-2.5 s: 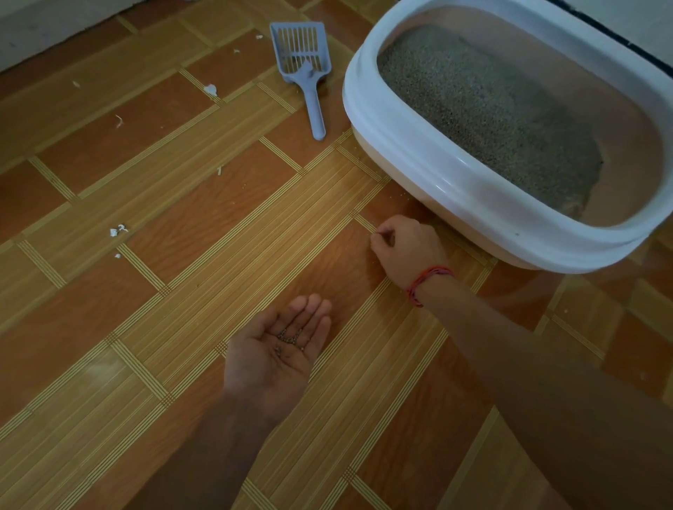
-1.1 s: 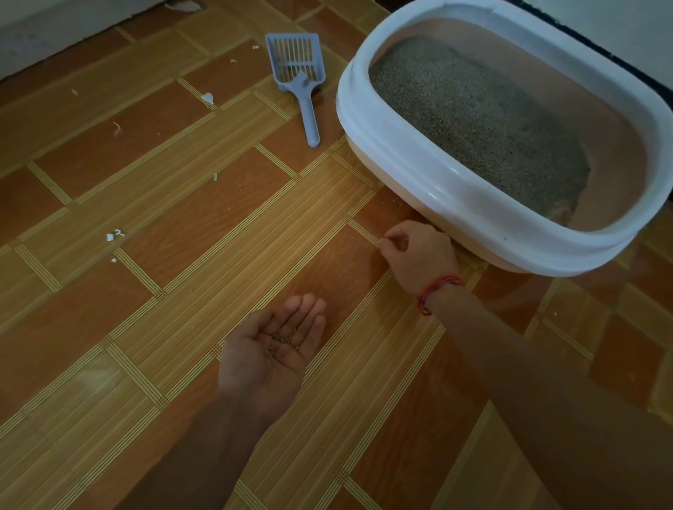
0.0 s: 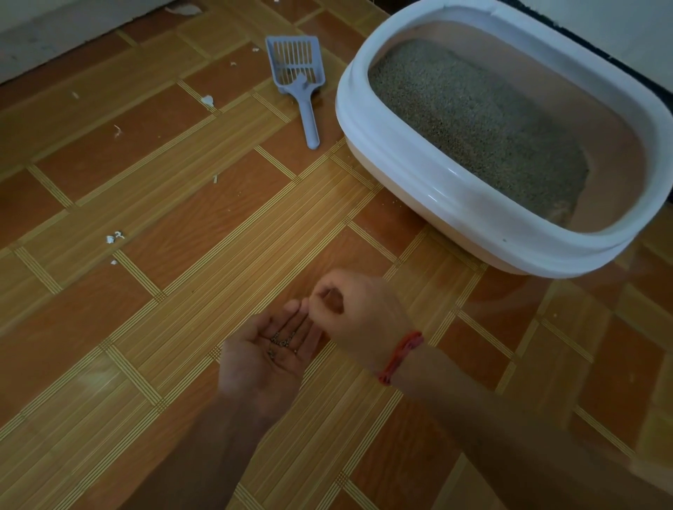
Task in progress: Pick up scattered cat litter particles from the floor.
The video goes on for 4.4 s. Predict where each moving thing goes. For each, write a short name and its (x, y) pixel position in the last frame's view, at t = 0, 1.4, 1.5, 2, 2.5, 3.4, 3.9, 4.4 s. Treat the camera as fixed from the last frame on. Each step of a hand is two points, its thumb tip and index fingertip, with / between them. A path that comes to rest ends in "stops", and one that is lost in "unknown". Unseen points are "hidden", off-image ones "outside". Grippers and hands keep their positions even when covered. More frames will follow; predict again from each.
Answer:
handful of gray cat litter particles: (278, 346) (272, 342) (272, 342) (274, 339) (273, 338) (265, 335) (258, 338) (265, 335)
left hand: (277, 311)/(305, 306) (271, 307)/(299, 300) (273, 307)/(302, 301) (272, 306)/(303, 300) (267, 307)/(302, 298) (264, 300)/(292, 295) (257, 304)/(286, 298) (259, 302)/(294, 293)
right hand: (311, 294)/(314, 302) (371, 220)/(369, 230) (373, 221)/(374, 230) (318, 263)/(321, 273) (287, 305)/(287, 314) (358, 192)/(355, 196) (346, 195)/(351, 200) (273, 276)/(276, 283)

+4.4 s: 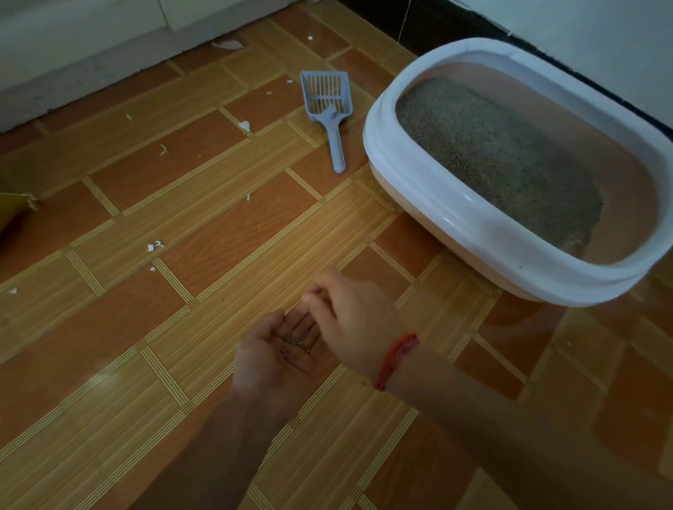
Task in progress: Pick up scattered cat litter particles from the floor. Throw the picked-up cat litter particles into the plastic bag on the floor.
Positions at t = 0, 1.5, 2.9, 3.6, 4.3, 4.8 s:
left hand: (287, 313)/(320, 306) (291, 301)/(334, 296) unknown
right hand: (305, 289)/(305, 296) (317, 295)/(320, 293) unknown

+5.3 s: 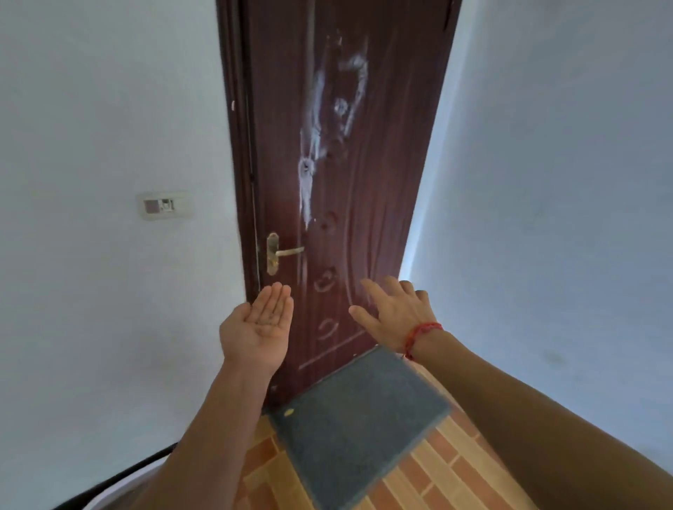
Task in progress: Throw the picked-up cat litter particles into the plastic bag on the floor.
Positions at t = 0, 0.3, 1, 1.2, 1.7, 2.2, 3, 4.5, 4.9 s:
handful of gray cat litter particles: (267, 321) (417, 334) outside outside outside outside outside outside outside
left hand: (252, 308)/(275, 292) (409, 314)/(431, 304) outside outside outside outside outside outside outside
right hand: (353, 305)/(364, 280) (514, 338)/(521, 312) outside outside outside outside outside outside outside

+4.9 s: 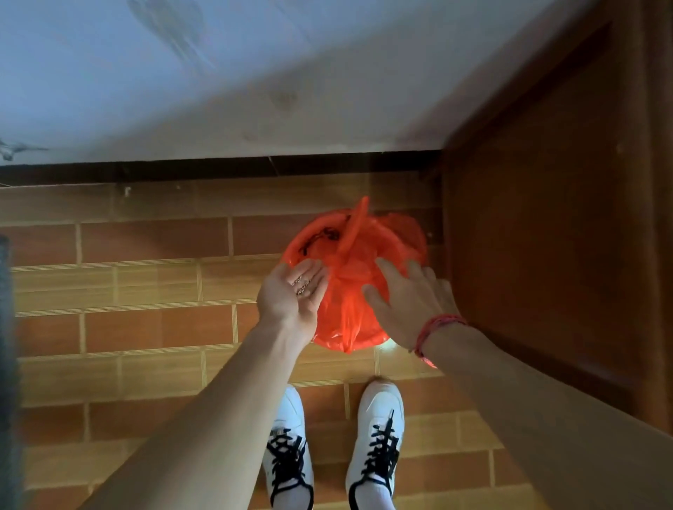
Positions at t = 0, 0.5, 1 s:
left hand: (291, 264)/(318, 264) (288, 250)/(317, 257) (295, 252)/(323, 255)

